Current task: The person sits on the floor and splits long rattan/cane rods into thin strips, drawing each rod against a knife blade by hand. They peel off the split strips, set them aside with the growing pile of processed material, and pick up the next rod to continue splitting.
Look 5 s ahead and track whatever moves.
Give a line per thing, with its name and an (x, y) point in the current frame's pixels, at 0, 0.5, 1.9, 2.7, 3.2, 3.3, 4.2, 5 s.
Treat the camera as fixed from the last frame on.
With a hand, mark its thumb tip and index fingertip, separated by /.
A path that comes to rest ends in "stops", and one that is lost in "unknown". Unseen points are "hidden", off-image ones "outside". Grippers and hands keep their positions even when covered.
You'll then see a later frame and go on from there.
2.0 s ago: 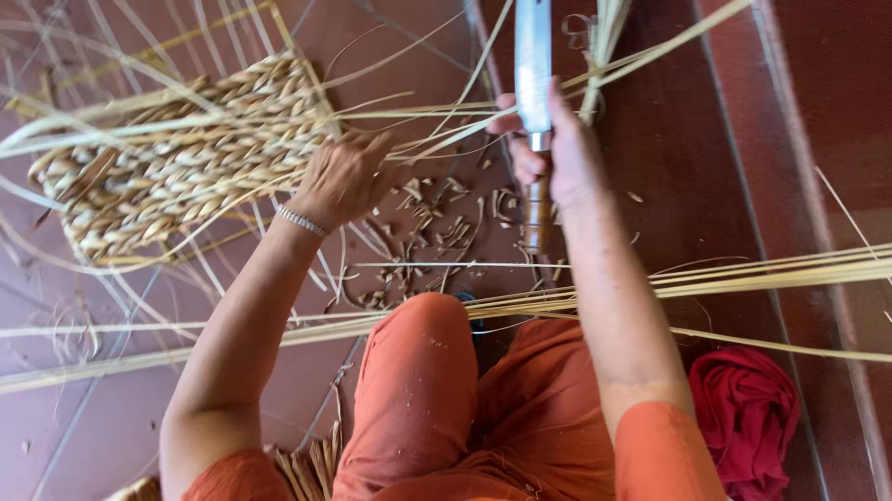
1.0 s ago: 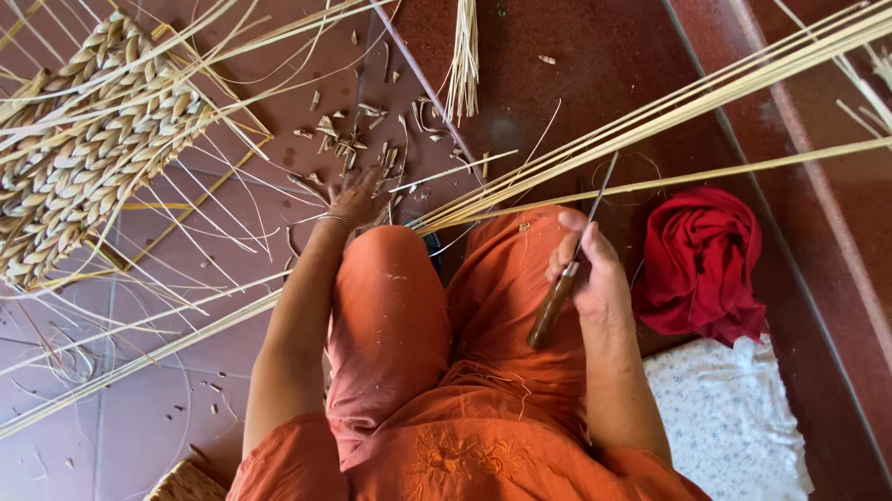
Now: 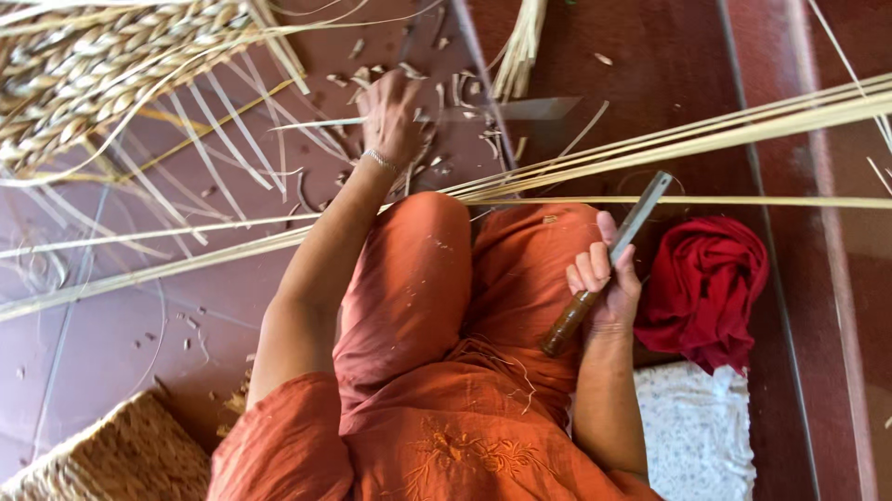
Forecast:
cleaver knife with wooden handle: (608, 262) (606, 269) (415, 263) (470, 255) (405, 293) (424, 286) (457, 308) (478, 350)
long pale rattan rod: (516, 202) (472, 208) (354, 259) (389, 245) (418, 259) (376, 270) (223, 346) (149, 359)
left hand: (430, 116)/(423, 76) (452, 208)/(461, 188) (302, 287)/(301, 264) (204, 280)/(214, 274) (367, 269)/(362, 257) (355, 266)/(354, 256) (424, 279)/(415, 237) (440, 305)/(439, 290)
right hand: (634, 250)/(602, 218) (629, 250)/(601, 224) (406, 247)/(398, 229) (469, 226)/(460, 204) (399, 275)/(387, 251) (421, 265)/(408, 237) (457, 291)/(436, 260) (478, 358)/(466, 272)

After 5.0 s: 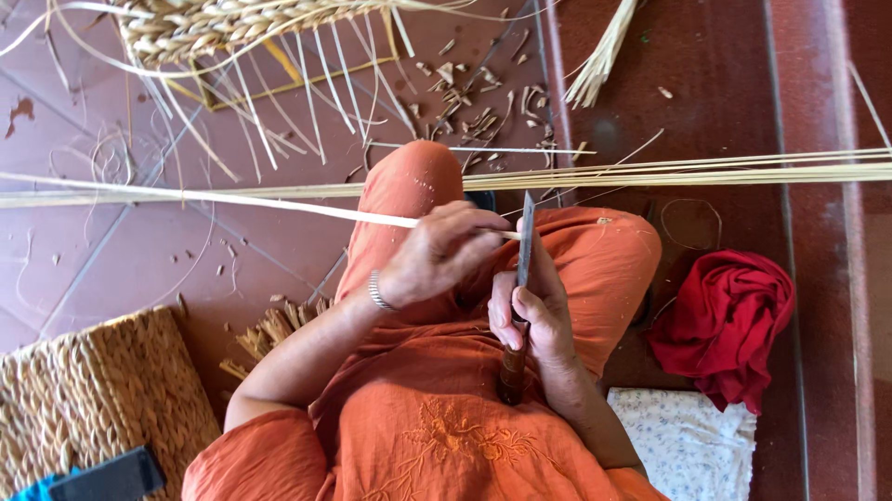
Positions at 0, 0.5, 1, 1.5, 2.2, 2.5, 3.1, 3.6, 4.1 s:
cleaver knife with wooden handle: (521, 289) (552, 292) (522, 307) (521, 310) (519, 313) (519, 314) (518, 299) (525, 300) (518, 297)
long pale rattan rod: (237, 200) (237, 186) (253, 177) (254, 175) (256, 174) (258, 174) (256, 172) (254, 179) (251, 197)
left hand: (494, 242)/(496, 228) (486, 254)/(486, 251) (485, 278)/(489, 270) (488, 283)/(488, 277) (490, 287)/(490, 280) (492, 291)/(490, 283) (496, 281)/(491, 272) (490, 280)/(498, 275) (495, 281)/(486, 279)
right hand: (523, 291)/(524, 219) (583, 283)/(530, 242) (555, 308)/(495, 266) (550, 312)/(492, 280) (548, 315)/(494, 277) (546, 315)/(498, 279) (544, 302)/(504, 266) (553, 293)/(494, 267) (546, 294)/(493, 271)

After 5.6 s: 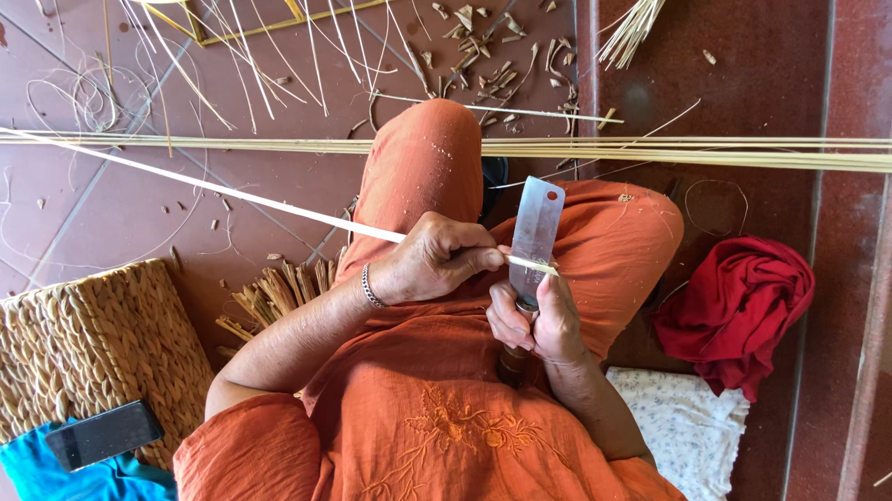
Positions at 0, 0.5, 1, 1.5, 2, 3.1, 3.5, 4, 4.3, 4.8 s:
cleaver knife with wooden handle: (528, 278) (517, 263) (527, 252) (618, 222) (688, 196) (533, 192) (562, 223) (561, 242) (558, 239) (537, 414)
long pale rattan rod: (251, 198) (247, 206) (237, 207) (289, 180) (331, 165) (484, 142) (524, 180) (532, 203) (533, 202) (458, 384)
left hand: (500, 262)/(496, 259) (532, 280)/(534, 237) (460, 236)/(464, 237) (249, 200)/(264, 208) outside (460, 140)/(461, 63) (518, 181)/(507, 175) (530, 204)/(510, 202) (533, 202)/(517, 200) (461, 380)/(437, 358)
right hand: (556, 272)/(502, 248) (532, 258)/(496, 283) (556, 230)/(492, 235) (655, 200)/(591, 189) (731, 172)/(672, 173) (562, 151)/(516, 164) (592, 197)/(532, 183) (591, 219)/(532, 198) (588, 217)/(534, 202) (558, 438)/(500, 422)

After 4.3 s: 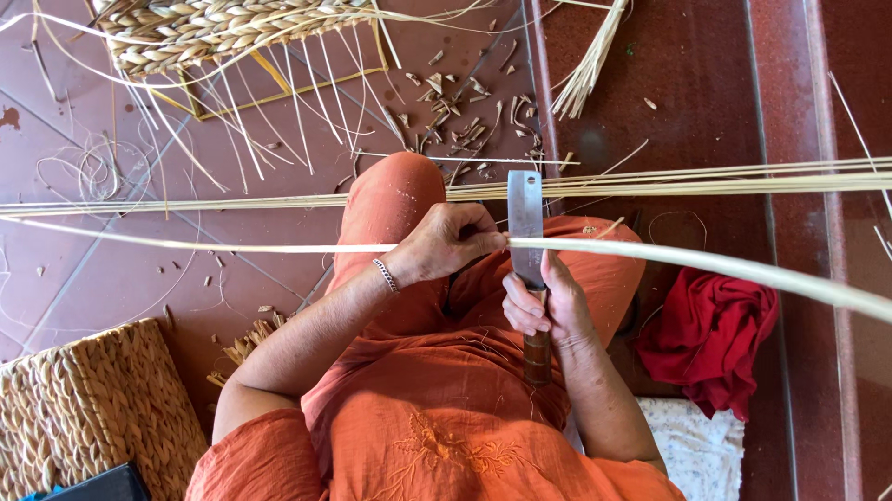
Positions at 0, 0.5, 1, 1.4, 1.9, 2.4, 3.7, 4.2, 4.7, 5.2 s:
cleaver knife with wooden handle: (530, 274) (517, 435) (555, 368) (584, 317) (600, 246) (589, 196) (507, 165) (515, 139) (507, 175) (509, 215)
long pale rattan rod: (505, 242) (440, 408) (378, 448) (476, 335) (454, 266) (446, 219) (451, 150) (446, 123) (477, 135) (530, 182)
left hand: (505, 242)/(491, 242) (440, 402)/(418, 383) (378, 421)/(364, 386) (463, 344)/(403, 349) (416, 261)/(405, 265) (437, 222)/(426, 217) (439, 150)/(439, 144) (441, 121)/(441, 116) (462, 139)/(464, 133) (479, 187)/(475, 186)
right hand: (553, 252)/(506, 242) (536, 456)/(483, 445) outside (615, 324)/(551, 287) (628, 227)/(579, 213) (607, 167)/(575, 168) (517, 127)/(485, 131) (525, 81)/(492, 85) (522, 132)/(476, 152) (538, 191)/(480, 177)

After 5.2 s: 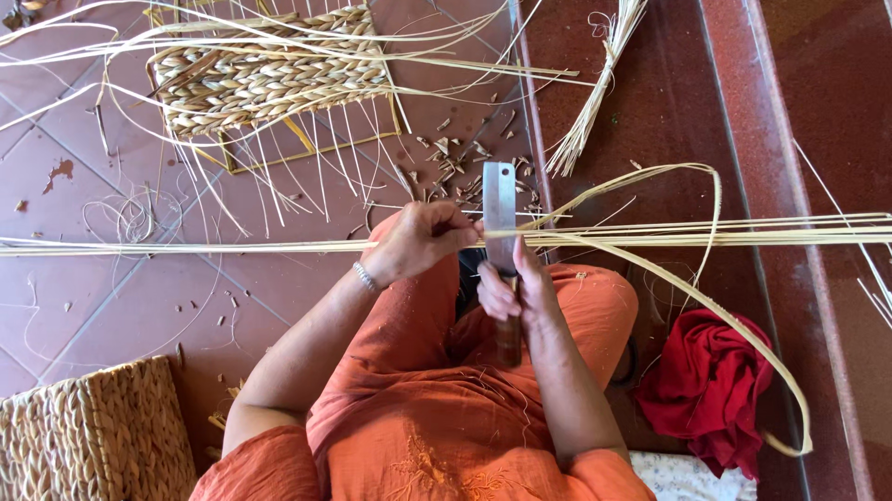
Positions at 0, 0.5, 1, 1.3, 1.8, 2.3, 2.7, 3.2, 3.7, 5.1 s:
cleaver knife with wooden handle: (503, 262) (508, 285) (514, 318) (500, 267) (508, 238) (559, 227) (489, 264) (496, 278) (505, 274) (483, 279)
long pale rattan rod: (523, 232) outside (464, 369) (468, 313) (448, 270) (423, 232) (491, 251) (502, 266) (514, 251) (518, 251)
left hand: (476, 236)/(473, 235) (397, 456)/(388, 451) (413, 325)/(411, 314) (427, 287)/(429, 282) (434, 270)/(438, 259) (407, 231)/(407, 225) (448, 247)/(444, 237) (455, 262)/(441, 255) (454, 258)/(455, 257) (458, 264)/(458, 239)
right hand: (529, 240)/(477, 228) outside/(437, 495) (545, 311)/(474, 296) (518, 240)/(471, 235) (523, 204)/(492, 204) (582, 196)/(526, 184) (506, 237)/(481, 274) (518, 262)/(467, 256) (526, 256)/(472, 246) (502, 261)/(466, 253)

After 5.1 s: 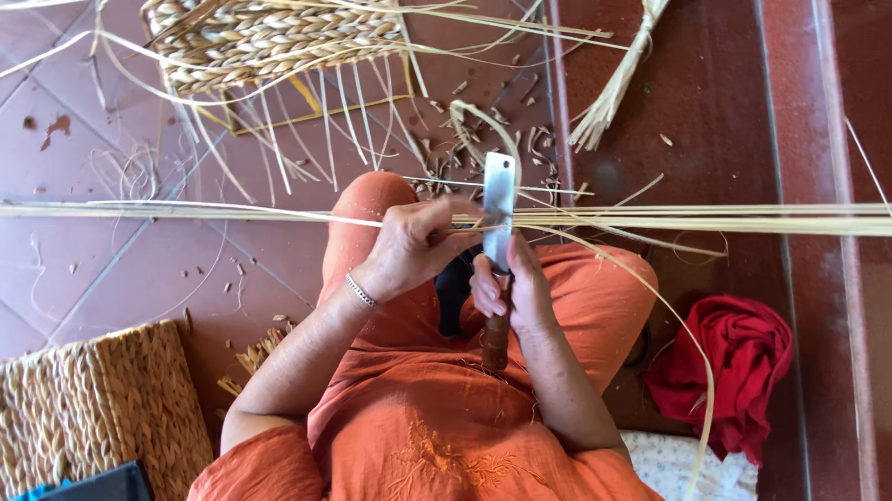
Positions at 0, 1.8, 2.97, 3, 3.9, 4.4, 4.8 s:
cleaver knife with wooden handle: (498, 257) (470, 297) (761, 424) (766, 424) (777, 421) stops
long pale rattan rod: (537, 230) (502, 227) (502, 211) (507, 207) (625, 209) (637, 166) (627, 156)
black scissors: hidden (650, 339) (650, 339) (650, 339) (647, 317) (658, 324) (729, 330)
left hand: (471, 241)/(473, 215) outside/(881, 72) (411, 209)/(416, 197) (411, 207)/(415, 198) (524, 225)/(532, 220) (523, 190)/(530, 188) (520, 178)/(522, 175)
right hand: (519, 239)/(480, 230) (475, 260)/(424, 256) (714, 404)/(792, 418) (721, 403)/(802, 418) (620, 325)/(648, 322) (631, 325)/(661, 308) (712, 337)/(709, 314)

